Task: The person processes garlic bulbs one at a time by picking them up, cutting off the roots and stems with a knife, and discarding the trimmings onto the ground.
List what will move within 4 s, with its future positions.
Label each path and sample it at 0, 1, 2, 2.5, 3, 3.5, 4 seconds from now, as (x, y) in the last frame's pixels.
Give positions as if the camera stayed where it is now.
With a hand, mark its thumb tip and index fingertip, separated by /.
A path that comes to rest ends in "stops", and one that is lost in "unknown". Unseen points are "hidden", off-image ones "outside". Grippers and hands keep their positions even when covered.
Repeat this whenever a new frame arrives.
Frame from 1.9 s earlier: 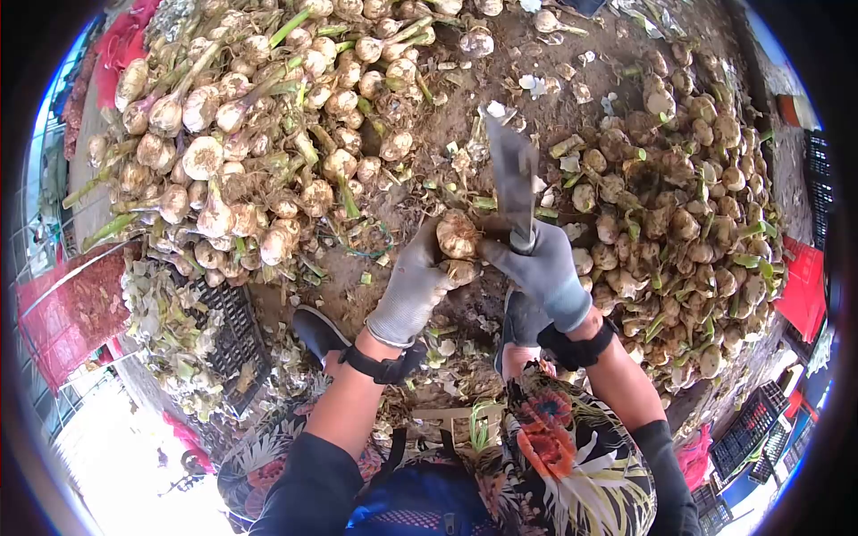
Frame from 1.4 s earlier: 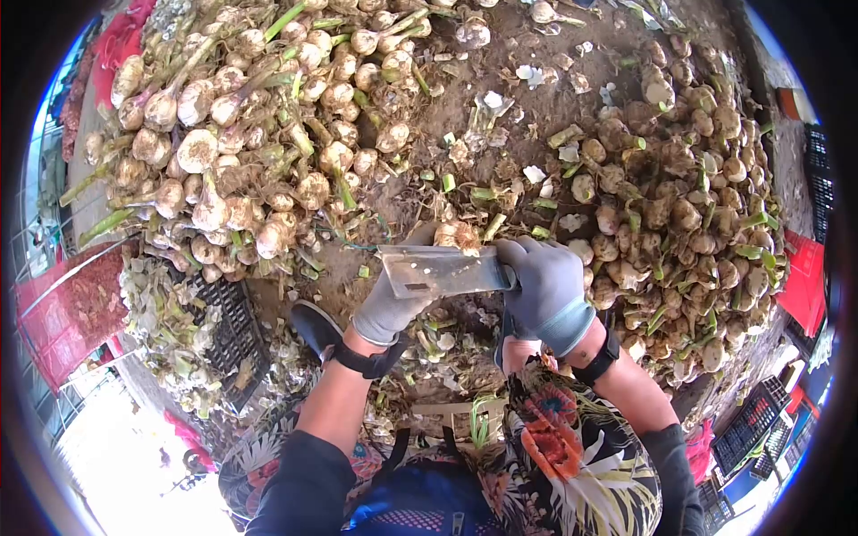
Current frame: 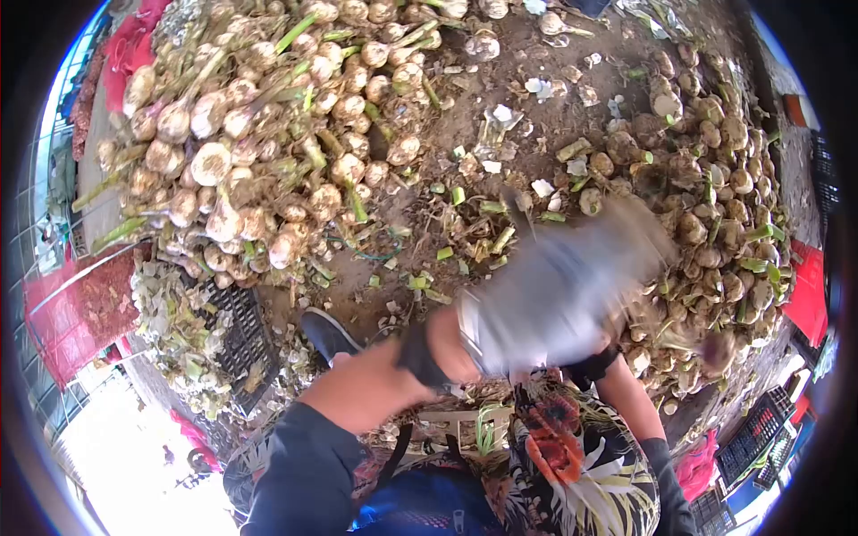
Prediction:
broad steel knife: (517, 218) (470, 268) (472, 280) (516, 246) (498, 241) (555, 205) (556, 191)
garlic bulb: (405, 149) (476, 239) (473, 258) (465, 322) hidden hidden hidden
garlic bulb: (347, 169) (347, 169) (347, 169) (347, 169) (347, 169) (402, 199) (490, 254)
left hand: (591, 294)/(622, 260) (484, 277)/(470, 225) (472, 300)/(465, 256) (483, 345)/(471, 284) (599, 366)/(643, 344) (391, 185)/(390, 162) (506, 274)/(501, 234)
right hand: (526, 292)/(528, 283) (520, 275)/(518, 260) (510, 284)/(506, 269) (515, 280)/(514, 266) (512, 287)/(517, 277) (529, 255)/(528, 247) (517, 244)/(508, 236)

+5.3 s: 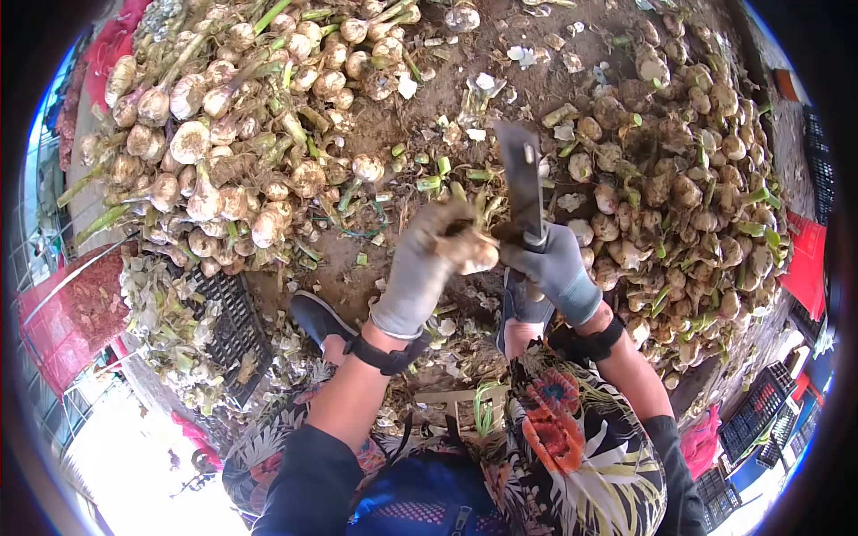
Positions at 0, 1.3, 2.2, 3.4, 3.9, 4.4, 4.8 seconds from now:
broad steel knife: (523, 185) (519, 146) (443, 260) (451, 273) (528, 195) (515, 194) (497, 197)
garlic bulb: (367, 167) (459, 206) (439, 224) (452, 236) (462, 250) (716, 324) hidden
left hand: (470, 236)/(472, 211) (471, 227)/(452, 178) (441, 264)/(429, 206) (449, 287)/(443, 222) (448, 270)/(471, 225) (621, 329)/(623, 260) (473, 221)/(463, 180)
right hand: (506, 252)/(502, 237) (488, 200)/(480, 193) (504, 253)/(498, 242) (511, 263)/(500, 239) (517, 249)/(515, 236) (517, 265)/(506, 256) (490, 197)/(497, 177)

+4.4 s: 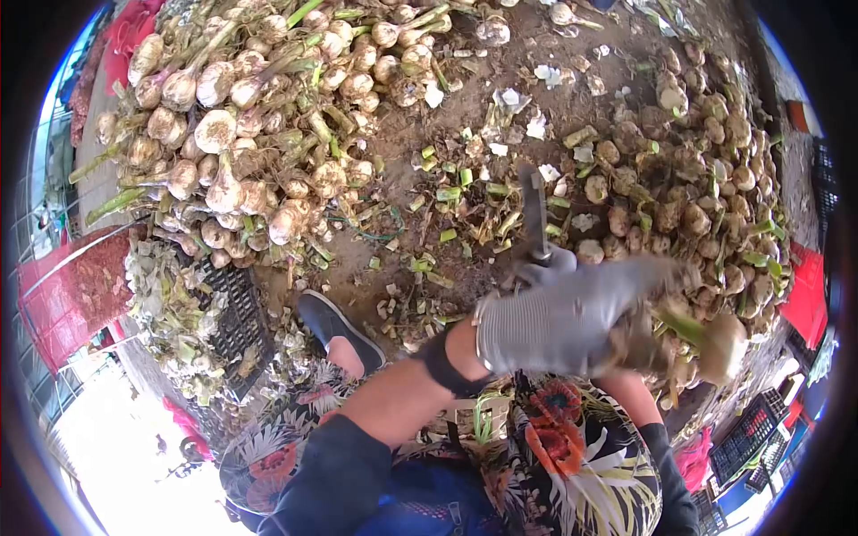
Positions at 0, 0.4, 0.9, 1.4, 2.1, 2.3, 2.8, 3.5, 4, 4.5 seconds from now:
broad steel knife: (534, 212) (516, 213) (497, 215) (542, 177) (450, 262) (524, 221) (498, 232) (534, 210) (550, 200) (573, 184)
garlic bulb: (287, 222) (287, 222) (264, 222) (471, 241) (460, 245) (462, 262) hidden hidden hidden hidden
garlic bulb: hidden hidden hidden hidden hidden hidden hidden hidden (436, 230) (505, 225)
left hand: (631, 349)/(635, 284) (489, 234)/(482, 193) (307, 232)/(280, 203) (498, 264)/(476, 223) (472, 288)/(458, 233) (484, 293)/(468, 250) (574, 347)/(614, 322) (390, 194)/(386, 165) (450, 240)/(448, 210) (509, 255)/(504, 214)
right hand: (531, 280)/(520, 271) (508, 212)/(516, 193) (483, 261)/(484, 255) (503, 230)/(492, 226) (512, 261)/(509, 250) (528, 256)/(527, 243) (520, 270)/(524, 258) (517, 258)/(519, 255) (523, 251)/(521, 244) (526, 230)/(522, 223)

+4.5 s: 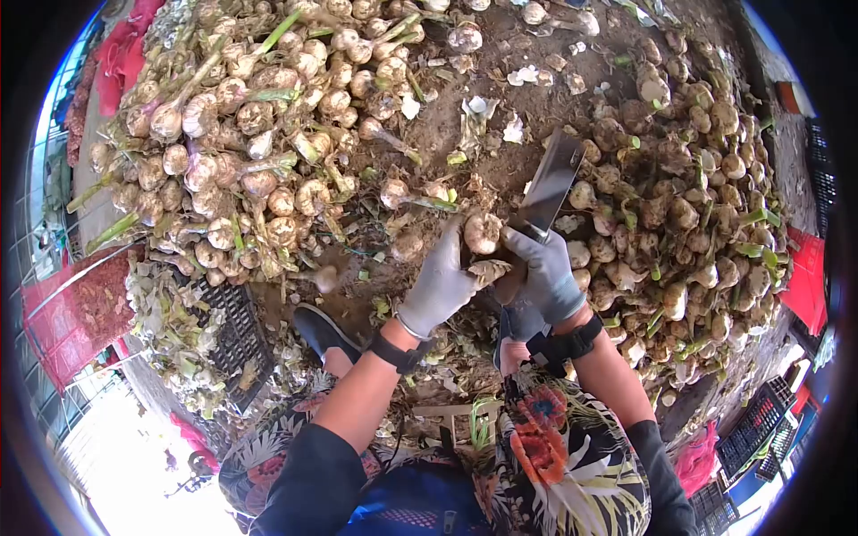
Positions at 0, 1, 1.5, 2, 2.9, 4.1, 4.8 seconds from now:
broad steel knife: (550, 188) (525, 222) (492, 246) (535, 179) (440, 265) (494, 205) (518, 180)
garlic bulb: (483, 233) (487, 275) (602, 292) hidden hidden hidden hidden
garlic bulb: (394, 193) (394, 193) (394, 193) (421, 203) (454, 240) (559, 267) hidden
garlic bulb: (406, 247) (406, 247) (406, 247) (406, 247) (406, 247) (406, 247) (439, 250)
left hand: (488, 263)/(481, 222) (500, 307)/(488, 256) (561, 361)/(579, 347) (415, 217)/(406, 185) (442, 272)/(446, 245) (528, 279)/(506, 252) (470, 275)/(454, 227)
right hand: (503, 237)/(500, 229) (517, 265)/(518, 257) (506, 280)/(500, 276) (502, 235)/(501, 227) (493, 284)/(492, 270) (491, 267)/(489, 259) (473, 242)/(469, 228)

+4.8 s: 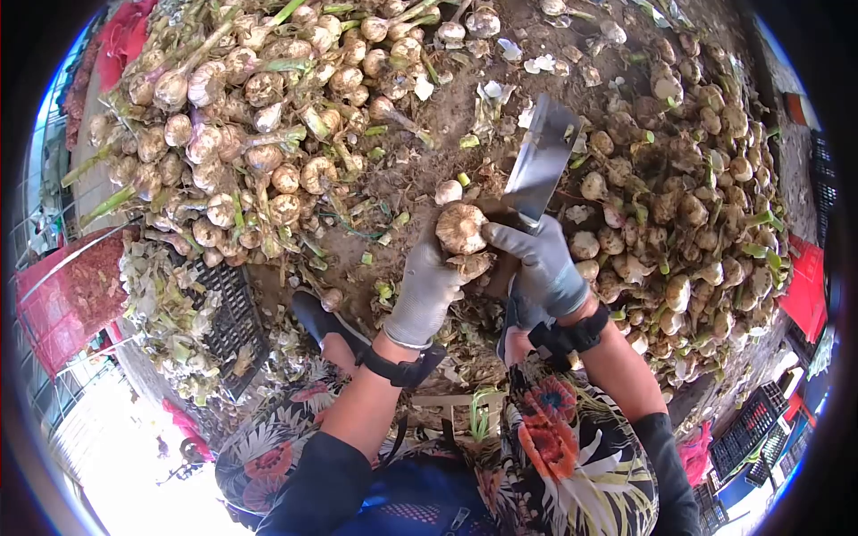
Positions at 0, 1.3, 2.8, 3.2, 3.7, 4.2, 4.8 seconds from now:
broad steel knife: (539, 163) (479, 250) (454, 255) (464, 245) (515, 197) (526, 162) (538, 119)
garlic bulb: (461, 228) (398, 272) hidden hidden hidden hidden hidden
garlic bulb: (449, 193) hidden (467, 224) (469, 220) (469, 245) (602, 232) hidden
garlic bulb: (381, 107) (381, 107) (381, 107) (381, 107) (381, 107) (381, 107) (476, 181)
left hand: (487, 258)/(469, 209) (377, 208)/(400, 243) (471, 263)/(451, 214) (477, 266)/(463, 220) (481, 276)/(487, 250) (581, 242)/(579, 210) (466, 202)/(467, 179)
right hand: (491, 224)/(486, 210) (485, 290)/(485, 283) (512, 262)/(511, 247) (508, 259)/(509, 240) (513, 245)/(514, 227) (521, 257)/(523, 249) (497, 180)/(494, 169)

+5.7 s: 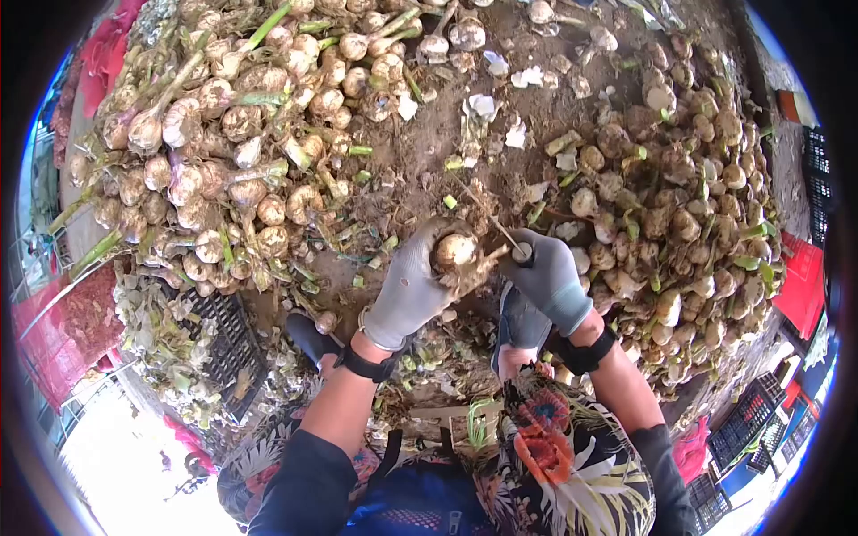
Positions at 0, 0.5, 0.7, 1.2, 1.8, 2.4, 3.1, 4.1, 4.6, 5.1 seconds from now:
broad steel knife: (496, 225) (466, 264) (481, 247) (479, 226) (430, 272) (455, 233) (478, 242) (641, 47) (662, 40) (557, 22)
garlic bulb: (326, 322) (326, 322) (326, 322) (377, 298) (437, 248) (438, 275) (607, 311) hidden hidden hidden
left hand: (475, 270)/(466, 238) (582, 383)/(628, 369) (454, 323)/(448, 299) (388, 317)/(365, 285) (442, 289)/(430, 257) (448, 299)/(428, 248) (578, 351)/(633, 315) (463, 249)/(452, 225) (576, 280)/(587, 224) (518, 238)/(512, 202)
right hand: (508, 258)/(510, 238) (486, 314)/(487, 309) (490, 301)/(492, 292) (461, 291)/(458, 278) (484, 282)/(481, 266) (497, 273)/(495, 258) (510, 286)/(504, 276) (621, 91)/(621, 87) (639, 81)/(639, 73) (590, 55)/(589, 51)

